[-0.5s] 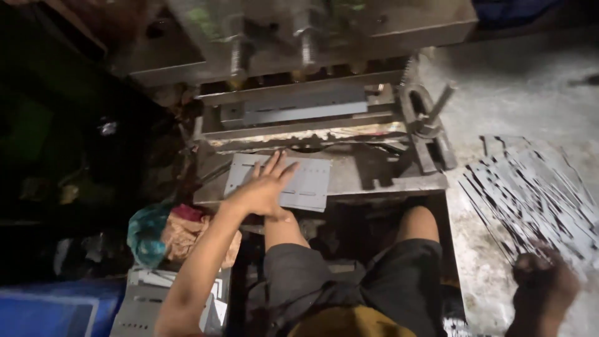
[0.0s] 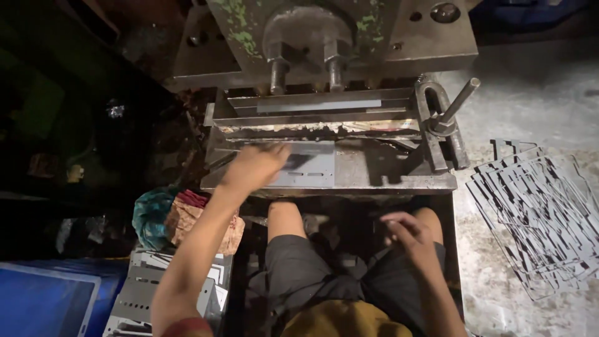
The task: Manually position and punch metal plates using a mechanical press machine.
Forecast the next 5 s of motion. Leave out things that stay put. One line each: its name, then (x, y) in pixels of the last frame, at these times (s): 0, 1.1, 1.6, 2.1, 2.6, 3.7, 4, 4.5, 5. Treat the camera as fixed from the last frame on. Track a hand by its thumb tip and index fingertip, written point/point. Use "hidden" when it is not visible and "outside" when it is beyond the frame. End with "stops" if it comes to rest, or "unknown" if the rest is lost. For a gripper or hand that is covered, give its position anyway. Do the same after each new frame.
gray perforated metal plate: (318, 106) (360, 225) (307, 195) (326, 101) (325, 102) hidden hidden hidden hidden
gray perforated metal plate: (288, 164) (327, 103) (326, 106) (342, 224) (360, 234) (324, 105) (324, 105) (390, 157) hidden
gray perforated metal plate: hidden (292, 162) (292, 162) (292, 162) (292, 162) (292, 162) (290, 167) (222, 164) (326, 100)
left hand: (279, 168)/(286, 146) (347, 184)/(364, 199) (285, 207)/(291, 184) (310, 108)/(326, 116) (325, 216)/(342, 198) (295, 198)/(303, 149) (290, 188)/(304, 163) (207, 191)/(201, 192) (307, 111)/(316, 116)
right hand: (392, 223)/(384, 219) (417, 211)/(403, 221) (358, 112)/(348, 120) (400, 231)/(387, 243) (373, 173)/(365, 179) (517, 266)/(508, 256) (385, 202)/(379, 194) (441, 202)/(447, 212) (501, 264)/(494, 253)

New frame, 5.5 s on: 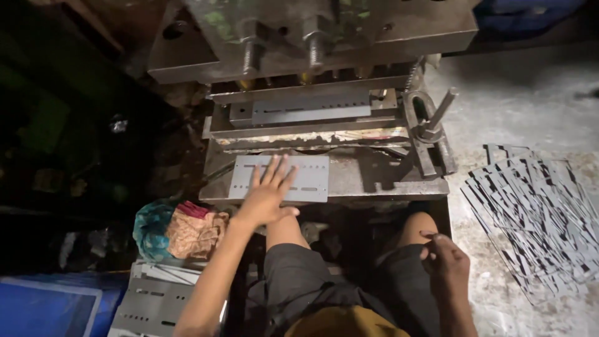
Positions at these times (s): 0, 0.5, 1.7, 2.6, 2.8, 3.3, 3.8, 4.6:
gray perforated metal plate: (312, 109) (312, 109) (343, 240) (312, 104) (312, 109) (318, 111) (464, 209) hidden
gray perforated metal plate: (280, 178) (264, 198) (314, 112) (346, 243) (348, 253) (297, 200) (315, 108) (321, 104)
left hand: (296, 207)/(296, 164) (249, 214)/(252, 204) (322, 217)/(344, 213) (300, 110)/(318, 118) (329, 166)/(348, 173) (276, 210)/(283, 192) (298, 115)/(315, 126) (309, 246)/(319, 247)
right hand: (438, 237)/(424, 234) (372, 205)/(362, 205) (376, 208)/(369, 218) (403, 242)/(396, 257) (401, 240)/(390, 250) (349, 122)/(341, 123) (531, 268)/(519, 275) (322, 233)/(314, 226)

